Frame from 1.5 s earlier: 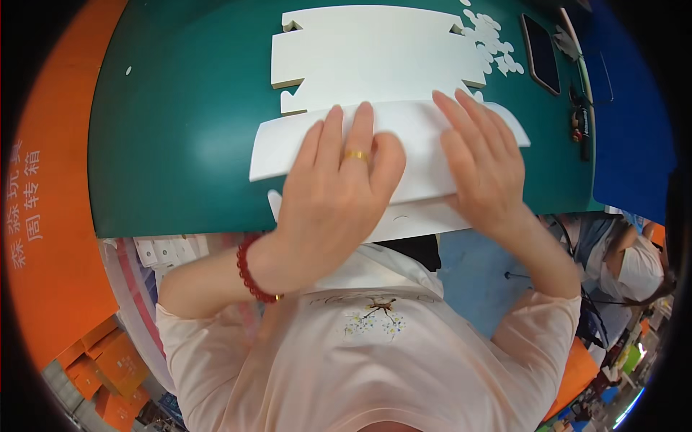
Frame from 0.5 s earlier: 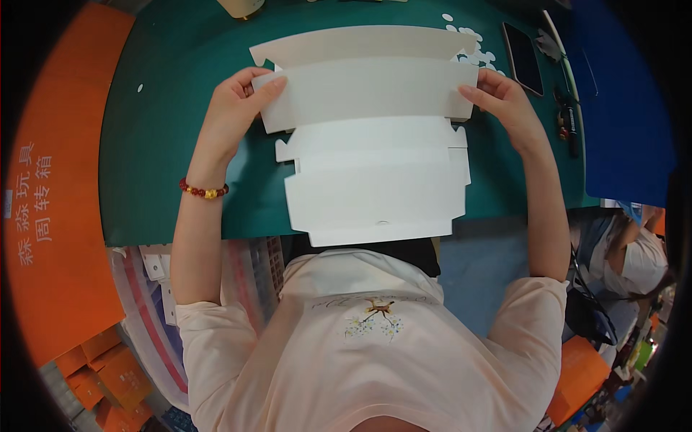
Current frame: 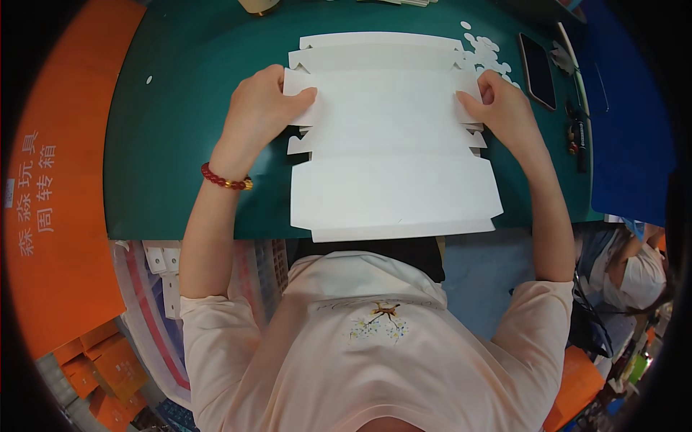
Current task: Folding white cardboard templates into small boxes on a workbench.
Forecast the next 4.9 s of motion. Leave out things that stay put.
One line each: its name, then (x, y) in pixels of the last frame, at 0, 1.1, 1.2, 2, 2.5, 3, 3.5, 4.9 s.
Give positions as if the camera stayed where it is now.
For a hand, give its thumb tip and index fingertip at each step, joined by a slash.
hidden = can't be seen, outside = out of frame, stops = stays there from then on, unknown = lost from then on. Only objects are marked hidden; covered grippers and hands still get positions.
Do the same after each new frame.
left hand: (314, 90)/(290, 96) (315, 195)/(297, 226) (317, 194)/(294, 224) (325, 156)/(288, 183) (317, 146)/(293, 153) (312, 131)/(288, 136) (327, 137)/(301, 147) (279, 45)/(274, 55)
right hand: (460, 94)/(481, 100) (486, 185)/(483, 189) (483, 189)/(486, 193) (450, 159)/(462, 169) (483, 134)/(488, 138) (459, 133)/(472, 141) (451, 131)/(466, 147) (474, 52)/(474, 45)

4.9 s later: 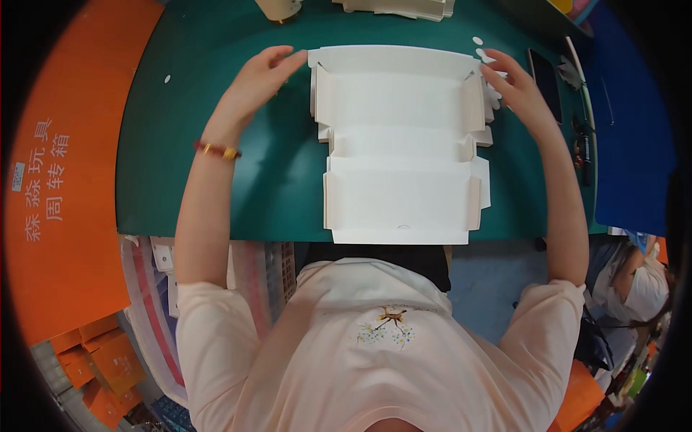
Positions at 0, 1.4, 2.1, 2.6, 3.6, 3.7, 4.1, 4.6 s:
white cardboard box template: (400, 146) (400, 144) (446, 138) (451, 113) (439, 109) (439, 105) (432, 110) (432, 108)
left hand: (304, 55)/(297, 64) (349, 57)/(329, 65) (454, 113)/(478, 107) (478, 73)/(495, 59) (447, 83)/(423, 50) (445, 81)/(413, 47) (437, 86)/(409, 60) (438, 83)/(409, 56)
right hand: (485, 69)/(485, 62) (465, 39)/(461, 63) (523, 60)/(494, 56) (516, 55)/(493, 47) (495, 54)/(484, 51) (490, 44)/(470, 43) (459, 46)/(447, 47) (462, 51)/(457, 46)

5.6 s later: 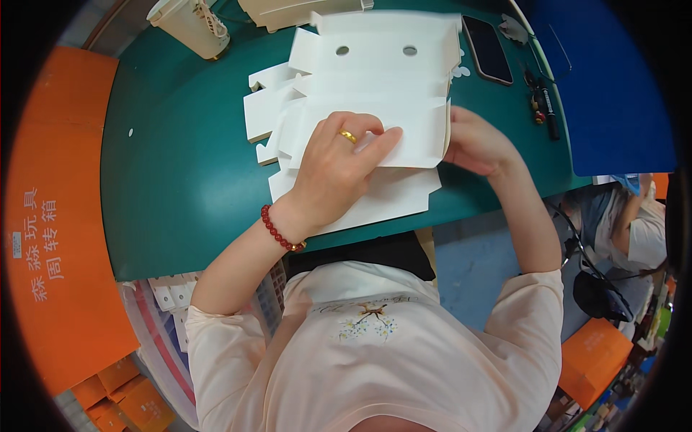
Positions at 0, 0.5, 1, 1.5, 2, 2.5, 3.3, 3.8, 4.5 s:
white cardboard box template: (373, 92) (381, 79) (379, 62) (384, 64) (380, 61) (366, 53) (396, 70) (384, 74) (342, 121)
left hand: (367, 153)/(396, 135) (380, 140)/(405, 118) (396, 117)/(399, 105) (392, 118)/(396, 113) (358, 111)/(360, 95) (333, 134)/(336, 109) (328, 124)/(334, 100) (325, 135)/(343, 108) (282, 182)/(299, 157)
right hand: (421, 118)/(401, 113) (415, 109)/(401, 99) (427, 105)/(416, 91) (427, 99)/(425, 79) (416, 80)/(410, 79) (371, 84)/(358, 76) (365, 100)/(354, 83) (381, 85)/(373, 78) (401, 56)/(405, 32)

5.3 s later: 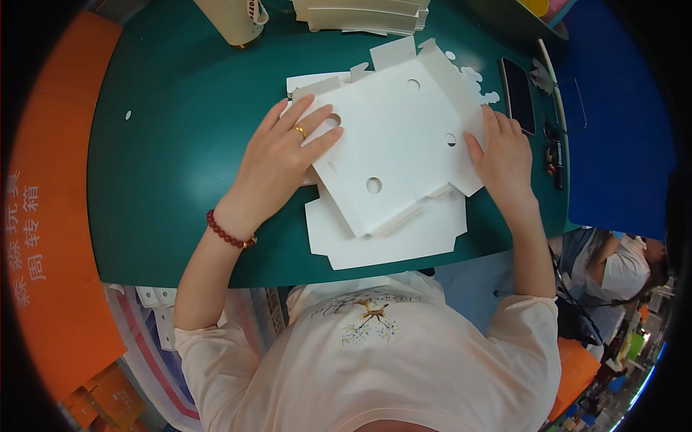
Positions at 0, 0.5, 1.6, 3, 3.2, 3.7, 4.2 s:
white cardboard box template: (395, 138) (395, 133) (397, 128) (384, 145) (388, 122) (368, 105) (380, 45)
left hand: (313, 164)/(336, 136) (302, 148)/(339, 124) (312, 186)/(346, 165) (377, 247)/(401, 226) (383, 97)/(388, 34) (302, 40)/(293, 37) (237, 22)/(234, 18)
right hand: (470, 133)/(485, 109) (468, 103)/(439, 93) (468, 88)/(446, 85) (431, 69)/(418, 52) (412, 39)/(393, 21) (463, 146)/(480, 137) (466, 126)/(450, 131)

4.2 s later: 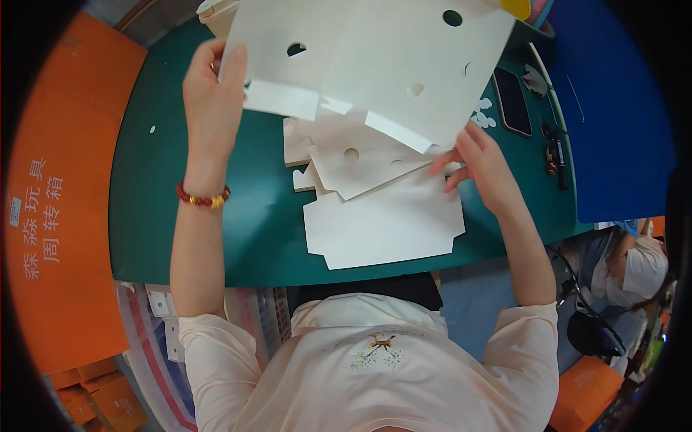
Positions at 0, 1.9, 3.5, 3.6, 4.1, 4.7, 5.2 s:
white cardboard box template: (362, 59) (305, 88) stops
white cardboard box template: (373, 157) (363, 150) (368, 166) (367, 166) stops
left hand: (243, 46)/(241, 44) (388, 262)/(391, 228) (331, 201)/(338, 193) (331, 200)/(340, 192) (335, 192)/(344, 183) (333, 195)/(340, 189) (333, 197)/(341, 190)
right hand: (449, 124)/(439, 134) (364, 171)/(367, 115) (388, 177)/(353, 126) (385, 177)/(351, 133) (377, 186)/(365, 161) (373, 188)/(360, 155) (375, 184)/(355, 152)

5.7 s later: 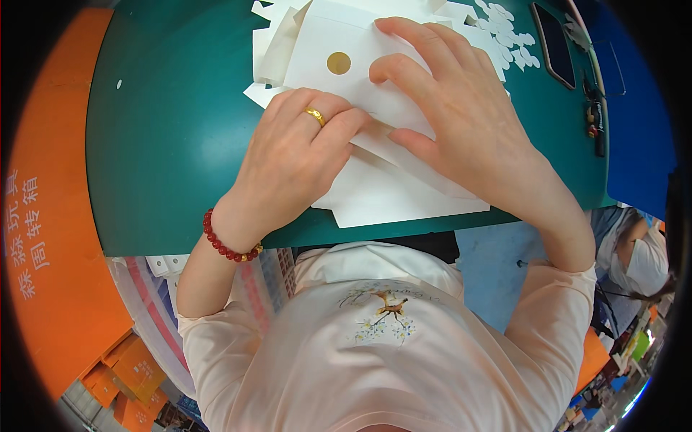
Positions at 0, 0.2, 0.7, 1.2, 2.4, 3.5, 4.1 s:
white cardboard box template: (378, 95) (384, 92) (386, 92) (383, 91) (385, 81) (382, 90) (379, 95)
left hand: (341, 138)/(356, 127) (339, 138)/(353, 129) (324, 140)/(317, 115) (364, 118)/(370, 127) (354, 164)/(366, 140) (331, 151)/(352, 131) (332, 140)/(351, 124)
right hand: (400, 119)/(375, 74) (406, 99)/(393, 32) (417, 89)/(411, 20) (403, 89)/(399, 26) (419, 114)/(394, 27) (402, 118)/(372, 49) (378, 127)/(360, 57)

